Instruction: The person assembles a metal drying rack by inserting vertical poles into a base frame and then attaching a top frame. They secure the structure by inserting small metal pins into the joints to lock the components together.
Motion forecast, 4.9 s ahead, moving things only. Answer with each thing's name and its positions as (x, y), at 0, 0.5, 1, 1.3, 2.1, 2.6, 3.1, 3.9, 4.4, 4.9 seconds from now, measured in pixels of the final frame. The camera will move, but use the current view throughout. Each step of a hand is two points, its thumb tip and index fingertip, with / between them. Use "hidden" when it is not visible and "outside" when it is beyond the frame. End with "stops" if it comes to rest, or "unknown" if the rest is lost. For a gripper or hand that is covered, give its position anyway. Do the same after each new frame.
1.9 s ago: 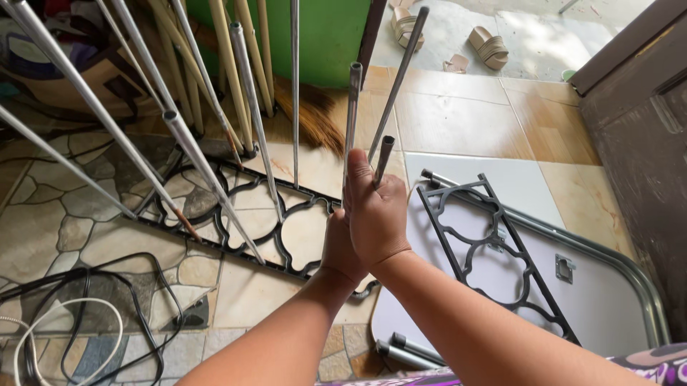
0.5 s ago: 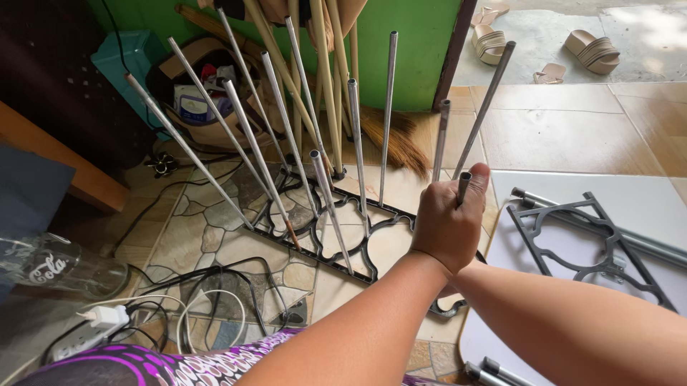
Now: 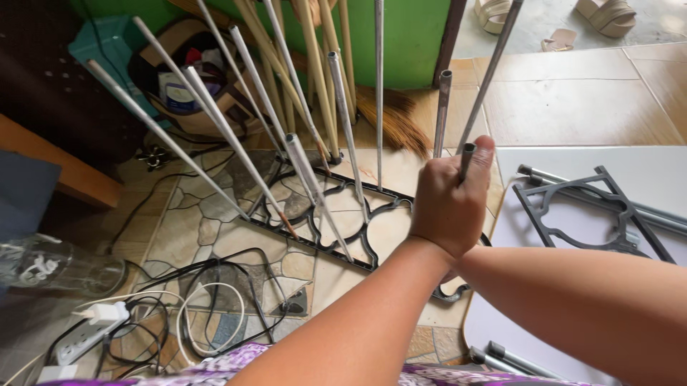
black rack side frame with metal rods: (346, 223) (369, 216) (367, 221) (361, 229) (378, 228) (380, 236) (369, 238) (340, 269) (373, 261) (435, 260)
black ornate plastic side frame: (601, 234) (601, 234) (601, 234) (601, 234) (602, 257) (581, 290) (589, 260) outside outside outside
left hand: (484, 142)/(474, 198) (489, 165)/(473, 221) (471, 145)/(461, 201) (477, 158)/(469, 192) (449, 252)/(456, 227) (466, 237)/(465, 225) (436, 266)/(440, 227) (368, 185)/(352, 190) (454, 195)/(440, 208) (309, 200)/(297, 198)
right hand: (422, 231)/(413, 245) (411, 234)/(406, 251) (402, 240)/(400, 260) (416, 250)/(421, 273) (560, 312)/(579, 306) (488, 311)/(494, 289) (523, 251)/(518, 238) (583, 35)/(533, 32) (501, 28)/(429, 47) (365, 92)/(306, 107)

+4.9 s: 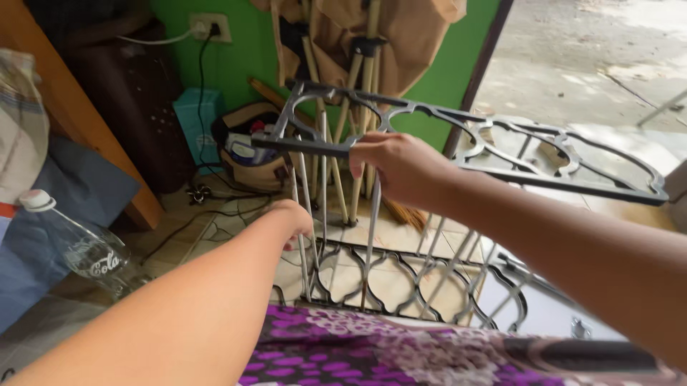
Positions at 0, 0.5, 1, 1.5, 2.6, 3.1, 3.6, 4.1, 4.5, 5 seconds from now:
black rack side frame with metal rods: (403, 279) (356, 297) (371, 312) (389, 315) outside stops
black ornate plastic side frame: (462, 145) (420, 152) (439, 186) (463, 168) (465, 168) (444, 174) (417, 193) (431, 182) (467, 156) (364, 91)
left hand: (316, 230)/(306, 228) (288, 200)/(269, 155) (322, 237)/(306, 171) (324, 260)/(304, 231) (293, 144)/(295, 123) (278, 195)/(276, 207) (301, 202)/(290, 212) (293, 175)/(297, 192) (309, 165)/(307, 114) (347, 121)/(353, 101)
right hand: (384, 167)/(356, 167) (360, 188)/(333, 191) (398, 204)/(371, 207) (417, 189)/(360, 168) (410, 207)/(334, 193) (402, 215)/(330, 209) (392, 223)/(346, 209) (355, 200)/(353, 201) (367, 161)/(356, 167) (456, 364)/(453, 369)

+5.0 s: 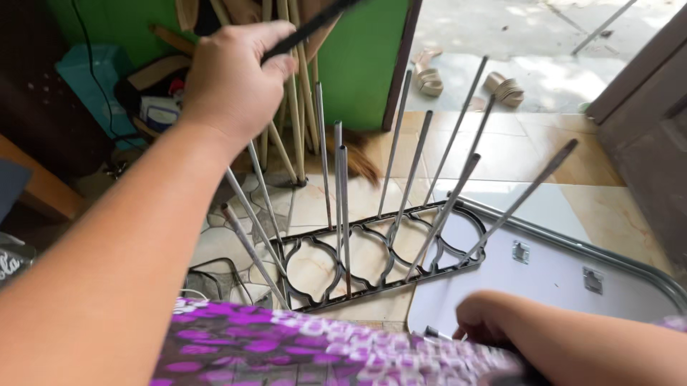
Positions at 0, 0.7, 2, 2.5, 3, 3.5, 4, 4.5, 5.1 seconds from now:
black rack side frame with metal rods: (376, 253) (419, 269) (500, 168) (511, 166) (504, 152) (513, 170) (546, 232) (516, 259) (503, 235)
black ornate plastic side frame: (317, 21) (393, 90) (305, 66) (287, 46) (282, 52) (277, 89) (350, 147) (325, 191) (347, 216)
left hand: (299, 63)/(303, 37) (341, 129)/(350, 102) (250, 90)/(249, 75) (200, 102)/(192, 82) (193, 88)/(184, 79) (214, 96)/(210, 88) (314, 173)/(309, 166) (313, 214)/(304, 204) (327, 269)/(322, 261)
right hand: (452, 317)/(449, 322) (455, 294)/(454, 299) (564, 185)/(563, 170) (580, 190)/(583, 179) (552, 163)/(550, 155) (582, 152)/(568, 138) (593, 174)/(592, 174) (494, 212)/(491, 201) (384, 314)/(386, 327)

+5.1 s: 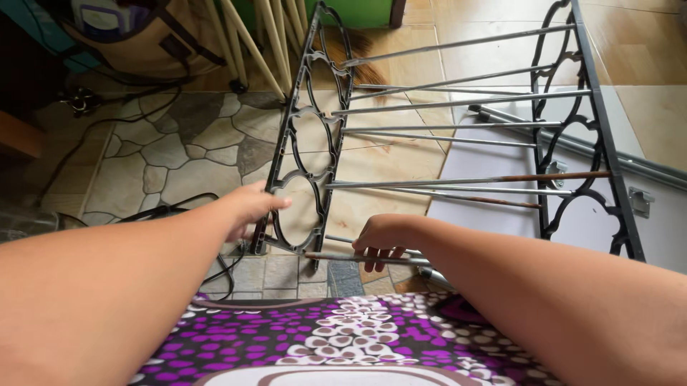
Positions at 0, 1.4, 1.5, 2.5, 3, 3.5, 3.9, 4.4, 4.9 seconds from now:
black rack side frame with metal rods: (515, 150) (515, 150) (515, 150) (515, 150) (515, 150) (515, 150) (515, 150) (515, 150) (493, 148)
black ornate plastic side frame: (311, 134) (366, 140) (369, 142) (307, 145) (315, 145) (325, 144) (324, 146) (326, 146) (325, 140)
left hand: (288, 201)/(284, 191) (339, 230)/(333, 215) (338, 228)/(332, 215) (309, 221)/(312, 226) (316, 220)/(319, 227) (325, 225)/(331, 232) (327, 226)/(332, 231) (323, 227)/(328, 233) (321, 228)/(331, 213)
right hand: (358, 247)/(362, 261) (352, 247)/(343, 240) (353, 249)/(345, 241) (349, 247)/(345, 245) (351, 245)/(344, 242) (351, 245)/(348, 241) (353, 248)/(350, 243) (356, 214)/(360, 208) (365, 186)/(361, 183)

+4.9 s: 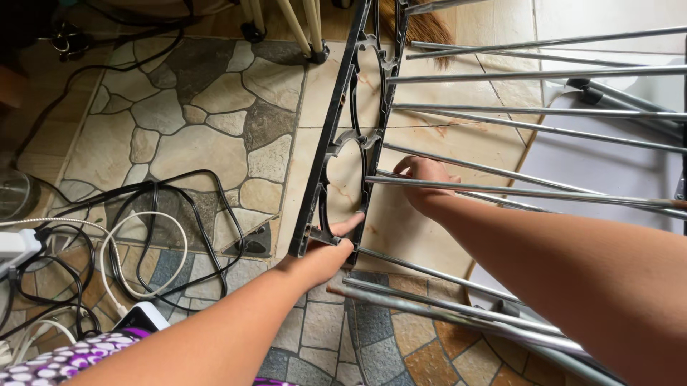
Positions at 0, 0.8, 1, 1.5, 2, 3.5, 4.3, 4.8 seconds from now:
black ornate plastic side frame: (357, 118) (361, 118) (364, 119) (374, 123) (382, 132) (372, 131) (373, 129) (373, 134)
left hand: (345, 243)/(359, 219) (348, 242)/(356, 215) (349, 242)/(359, 216) (354, 252)/(360, 214) (372, 166)/(375, 171) (351, 248)/(349, 247) stops
right hand: (404, 180)/(398, 175) (401, 174)/(401, 172) (402, 171)/(400, 169) (401, 174)/(401, 174) (403, 170)/(399, 172) (373, 275)/(371, 277) (379, 275)/(372, 274) (379, 273)/(373, 275)

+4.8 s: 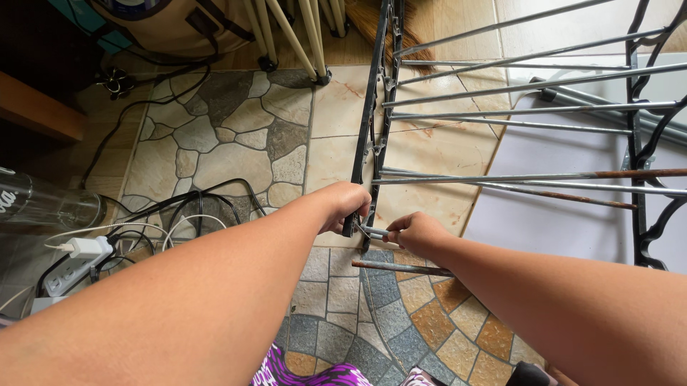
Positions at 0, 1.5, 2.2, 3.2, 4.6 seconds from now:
black rack side frame with metal rods: (574, 131) (574, 131) (612, 117) (626, 106) (626, 106)
black ornate plastic side frame: (376, 118) (389, 100) stops
left hand: (364, 209)/(365, 209) (387, 201)/(378, 220) (393, 203)/(382, 220) (394, 192)/(388, 211) (360, 130)/(377, 152)
right hand: (390, 236)/(385, 239) (395, 253)/(390, 263) (409, 232)/(405, 242) (407, 226)/(402, 235) (390, 218)/(396, 235)

